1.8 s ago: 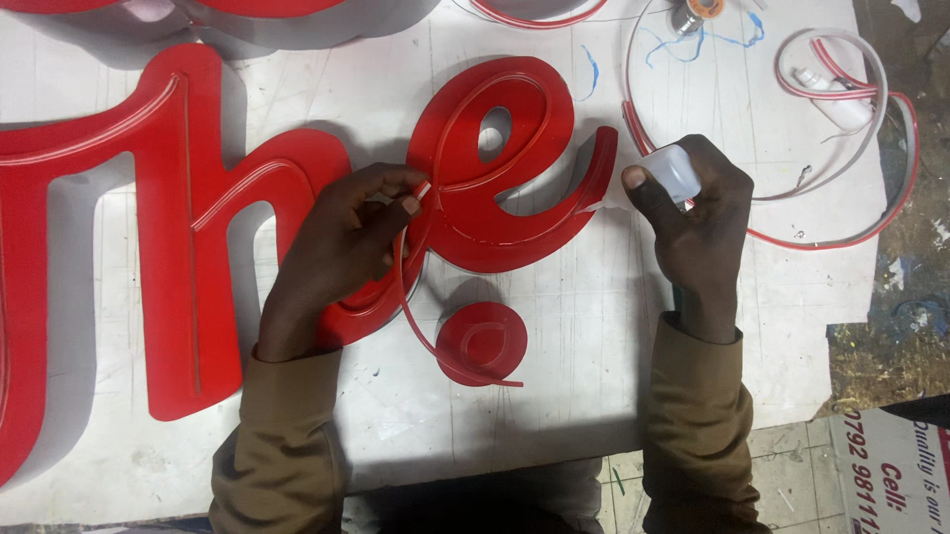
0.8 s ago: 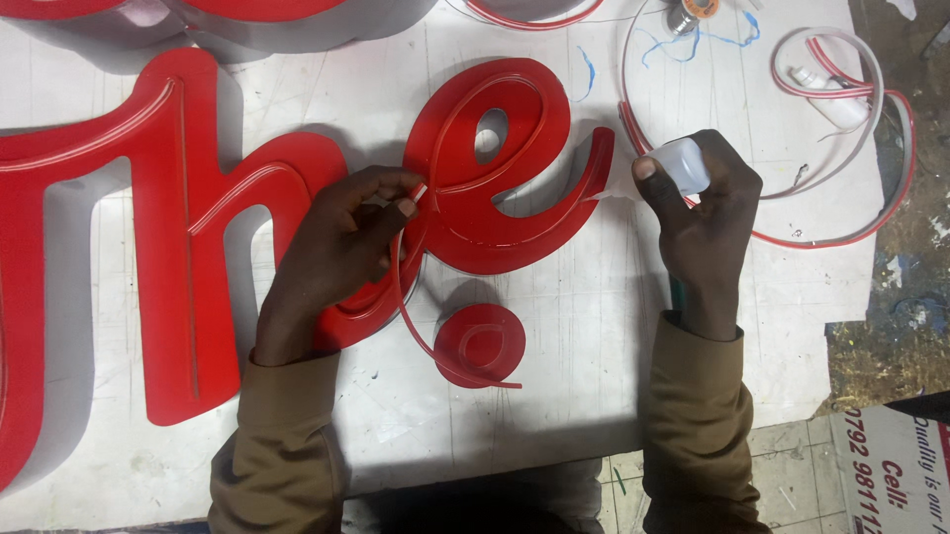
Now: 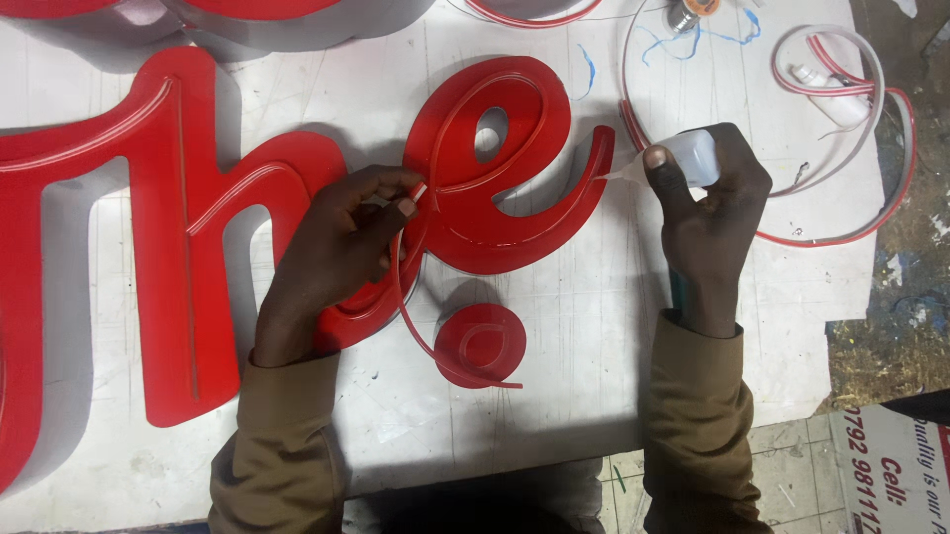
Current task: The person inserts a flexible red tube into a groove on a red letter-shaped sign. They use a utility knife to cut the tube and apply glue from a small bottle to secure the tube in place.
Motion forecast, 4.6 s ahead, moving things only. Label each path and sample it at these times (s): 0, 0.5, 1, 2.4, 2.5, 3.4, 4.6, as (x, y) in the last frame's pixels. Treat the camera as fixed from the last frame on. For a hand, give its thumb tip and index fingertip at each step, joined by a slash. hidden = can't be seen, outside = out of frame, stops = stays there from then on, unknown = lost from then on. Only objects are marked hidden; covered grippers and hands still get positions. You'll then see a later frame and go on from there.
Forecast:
small translucent glue bottle: (686, 159) (687, 156) (687, 151) (695, 147) (710, 145) (707, 143) (715, 132)
short flexible red and white tube: (414, 329) (415, 331) (415, 328) (398, 349) (398, 348) (401, 342) (408, 334)
right hand: (651, 141)/(667, 159) (657, 136)/(673, 151) (659, 132)/(676, 145) (676, 128)/(684, 141) (690, 123)/(695, 142) (690, 118)/(696, 147) (687, 124)/(710, 123)

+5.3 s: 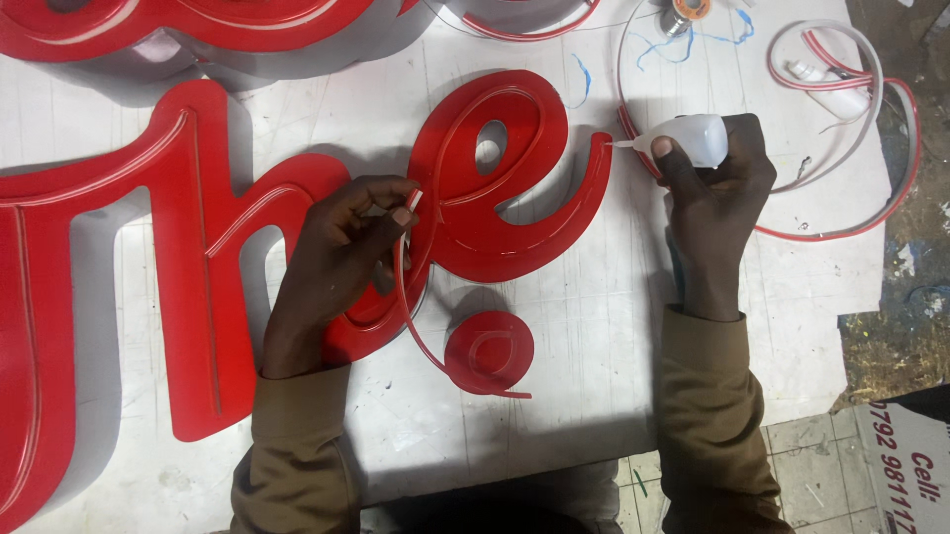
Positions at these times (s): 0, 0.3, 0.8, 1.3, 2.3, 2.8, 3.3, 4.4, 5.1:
small translucent glue bottle: (692, 141) (697, 142) (720, 135) (727, 128) (707, 133) stops
short flexible red and white tube: (417, 337) (418, 337) (418, 338) (418, 338) (452, 248) (479, 227) (546, 193) (556, 190) (575, 179)
left hand: (405, 213)/(417, 192) (405, 212)/(417, 193) (406, 213)/(418, 194) (406, 214)/(417, 190) (326, 170)/(319, 138) (358, 176)/(340, 139) (433, 233)/(428, 217) (507, 278)/(513, 272) (512, 274)/(515, 263)
right hand: (662, 139)/(687, 146) (668, 136)/(694, 154) (695, 126)/(705, 145) (700, 135)/(730, 104) (574, 256)/(557, 226) (580, 200)/(599, 139) (619, 164)/(657, 119) (529, 293)/(537, 268) (551, 271)/(569, 273)

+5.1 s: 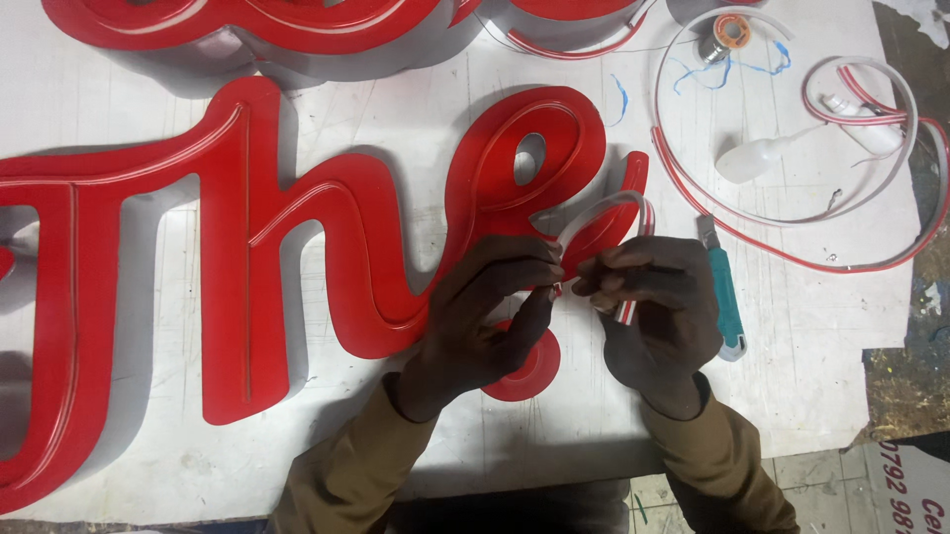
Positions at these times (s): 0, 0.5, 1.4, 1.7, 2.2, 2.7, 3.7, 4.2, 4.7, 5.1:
short flexible red and white tube: (626, 196) (636, 200) (629, 216) (659, 230) (658, 213) (653, 212) (543, 222) (547, 219) (562, 287) (560, 280)
left hand: (559, 284)/(565, 274) (559, 286)/(567, 278) (558, 310)/(559, 297) (558, 303)/(564, 297) (557, 297)/(568, 282) (554, 287)/(566, 281) (417, 199)/(416, 172) (401, 195)/(406, 168) (439, 198)/(442, 180) (453, 202)/(441, 174)
right hand: (592, 284)/(609, 287) (585, 308)/(570, 304) (581, 288)/(580, 278) (584, 292)/(588, 289) (585, 282)/(574, 287) (596, 283)/(579, 284) (639, 250)/(640, 227) (738, 186)/(725, 153) (715, 198)/(684, 175) (710, 197)/(672, 176)

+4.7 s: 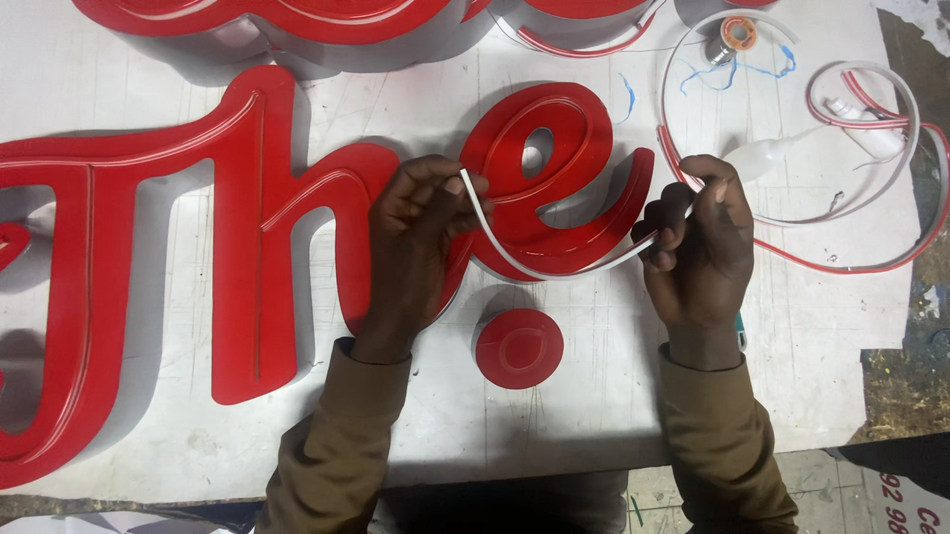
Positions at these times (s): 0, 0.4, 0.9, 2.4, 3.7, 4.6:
short flexible red and white tube: (572, 274) (570, 267) (575, 271) (576, 269) (556, 306) (539, 277)
left hand: (453, 185)/(456, 168) (467, 188)/(456, 161) (475, 195)/(479, 185) (481, 209)/(490, 206) (475, 215)/(485, 220) (473, 219)/(491, 217)
right hand: (723, 190)/(693, 168) (719, 188)/(681, 169) (709, 174)/(678, 159) (683, 167)/(676, 151) (522, 270)/(529, 230) (543, 268)/(524, 259)

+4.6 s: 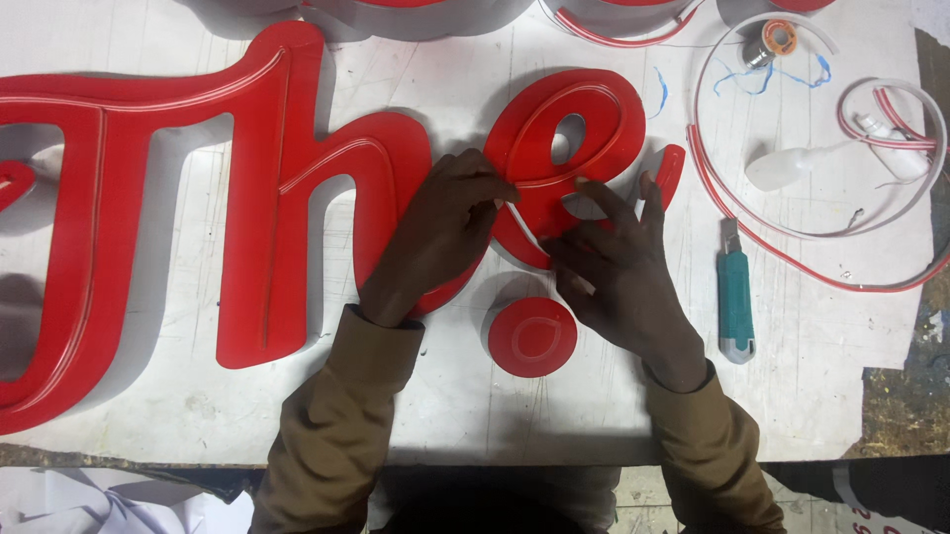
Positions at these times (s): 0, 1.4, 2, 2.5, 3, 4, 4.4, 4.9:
short flexible red and white tube: (561, 267) (539, 241) (566, 223) (591, 219) (591, 218) (549, 251) (539, 252) (530, 246)
left hand: (498, 201)/(518, 201) (495, 203)/(513, 205) (510, 200)/(520, 194) (532, 204)/(536, 171) (541, 229)/(545, 199) (490, 190)/(515, 191) (498, 210)/(518, 204) (502, 203)/(511, 203)
right hand: (565, 258)/(547, 247) (567, 266)/(533, 235) (579, 254)/(561, 220) (587, 239)/(555, 220) (587, 235)/(561, 229) (571, 261)/(547, 239) (560, 270)/(541, 238) (551, 275)/(535, 242)

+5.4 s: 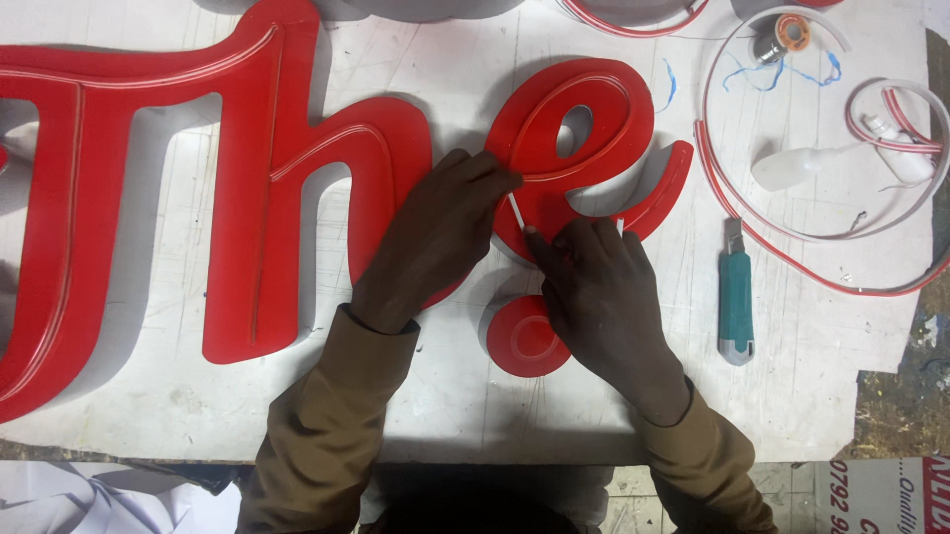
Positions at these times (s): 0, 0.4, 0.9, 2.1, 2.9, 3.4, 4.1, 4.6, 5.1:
short flexible red and white tube: (528, 237) (527, 233) (524, 219) (543, 241) (561, 307) (567, 305) (684, 154) (602, 302) (605, 272)
left hand: (512, 202)/(522, 196) (510, 201)/(518, 200) (506, 198)/(515, 202) (496, 182)/(520, 175) (478, 175)/(509, 210) (541, 274)/(558, 242) (452, 144)/(447, 125) (498, 173)/(504, 158) (497, 153)/(520, 172)
right hand: (555, 273)/(532, 235) (556, 270)/(535, 239) (560, 269)/(538, 230) (560, 246)/(541, 216) (559, 271)/(530, 259) (566, 268)/(535, 265) (851, 217)/outside (615, 238)/(579, 217) (644, 233)/(618, 219)

